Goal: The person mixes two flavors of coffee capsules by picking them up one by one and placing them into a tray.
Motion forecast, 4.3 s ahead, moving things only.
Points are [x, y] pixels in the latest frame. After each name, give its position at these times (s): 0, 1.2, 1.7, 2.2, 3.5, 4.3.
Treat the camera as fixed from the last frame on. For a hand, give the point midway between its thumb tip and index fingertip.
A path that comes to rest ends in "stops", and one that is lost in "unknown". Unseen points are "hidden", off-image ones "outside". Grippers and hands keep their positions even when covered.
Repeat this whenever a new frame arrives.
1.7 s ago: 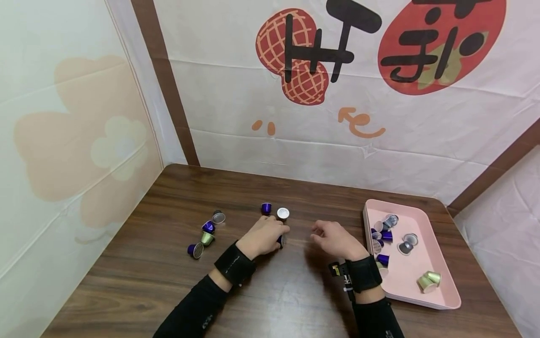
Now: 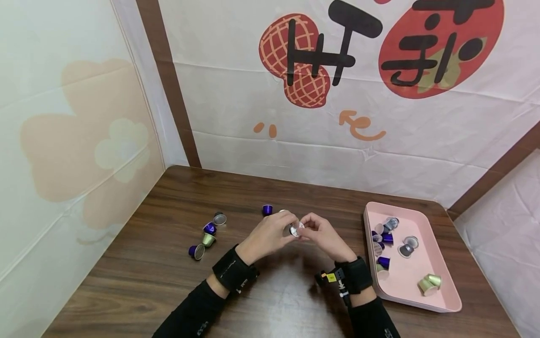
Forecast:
blue coffee capsule: [295, 230] [374, 231] [403, 250] [413, 271] stops
left hand: [287, 233] [260, 232] [252, 227] [248, 225] stops
right hand: [287, 228] [361, 229] [391, 247] [392, 247] [270, 215] [276, 225]

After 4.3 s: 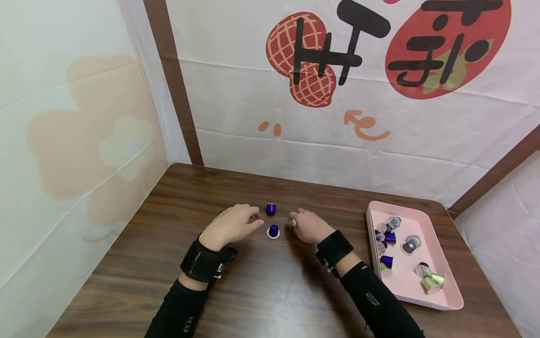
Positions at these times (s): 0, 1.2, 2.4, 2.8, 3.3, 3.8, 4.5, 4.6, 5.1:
green coffee capsule: [294, 223] hidden [415, 238] stops
blue coffee capsule: [273, 231] [273, 231] [273, 231] [273, 231] [273, 231] [273, 231] [274, 238] [275, 241] [288, 245]
right hand: [280, 224] [367, 214] [376, 214] [348, 211] [300, 225] [263, 232] [262, 240] [263, 242] [276, 245]

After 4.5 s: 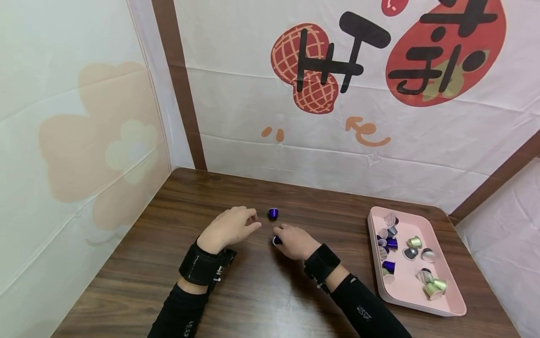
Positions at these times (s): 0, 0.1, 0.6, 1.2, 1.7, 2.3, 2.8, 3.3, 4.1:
blue coffee capsule: [277, 240] [277, 243] [291, 247] [335, 234] [379, 234] [405, 228] [404, 239] stops
left hand: [248, 225] [248, 225] [250, 225] [252, 227] [254, 226] [253, 227] [251, 227] [235, 217] [211, 228]
right hand: [265, 242] [266, 244] [278, 248] [318, 235] [362, 233] [390, 231] [389, 226] [361, 223] [324, 231]

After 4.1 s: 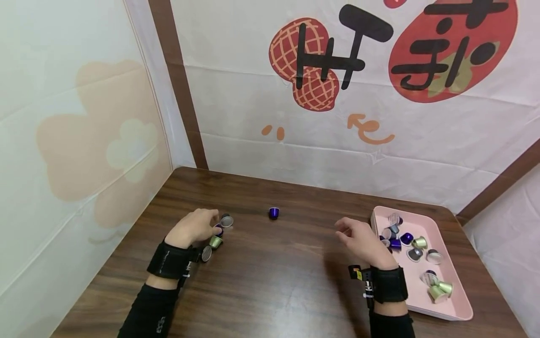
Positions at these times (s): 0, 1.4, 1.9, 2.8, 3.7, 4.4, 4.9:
blue coffee capsule: [219, 231] [216, 229] [218, 225] [290, 231] [307, 235] [322, 238] [398, 246]
left hand: [210, 228] [205, 232] [209, 227] [278, 231] [288, 233] [270, 232] [261, 228]
right hand: [324, 231] [324, 231] [321, 232] [295, 231] [289, 232] [299, 233] [367, 235]

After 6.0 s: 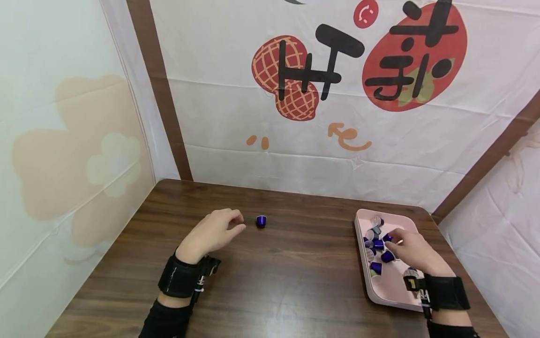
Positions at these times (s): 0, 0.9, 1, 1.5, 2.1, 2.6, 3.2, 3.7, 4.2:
blue coffee capsule: [261, 222] [261, 222] [261, 222] [259, 222] [267, 230] [305, 223] [372, 237] [395, 242] [381, 256]
left hand: [235, 226] [223, 227] [222, 226] [222, 226] [226, 227] [228, 228] [226, 228] [225, 227] [220, 229]
right hand: [375, 241] [269, 230] [263, 227] [246, 223] [253, 230] [287, 226] [353, 238] [376, 243] [380, 242]

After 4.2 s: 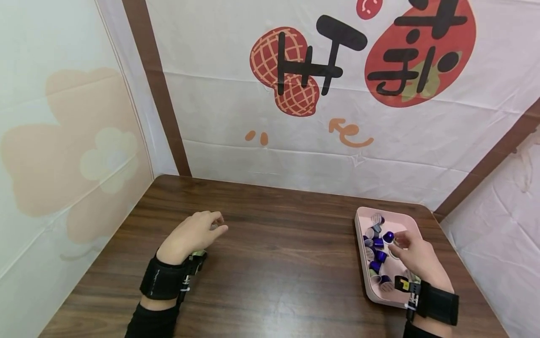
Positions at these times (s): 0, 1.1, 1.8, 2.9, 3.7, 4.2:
green coffee capsule: [198, 253] [199, 256] hidden [235, 240] [263, 264] [272, 267]
left hand: [217, 227] [194, 246] [200, 253] [227, 244] [255, 264] [263, 268]
right hand: [380, 242] [372, 238] [372, 235] [348, 232] [320, 237] [310, 235]

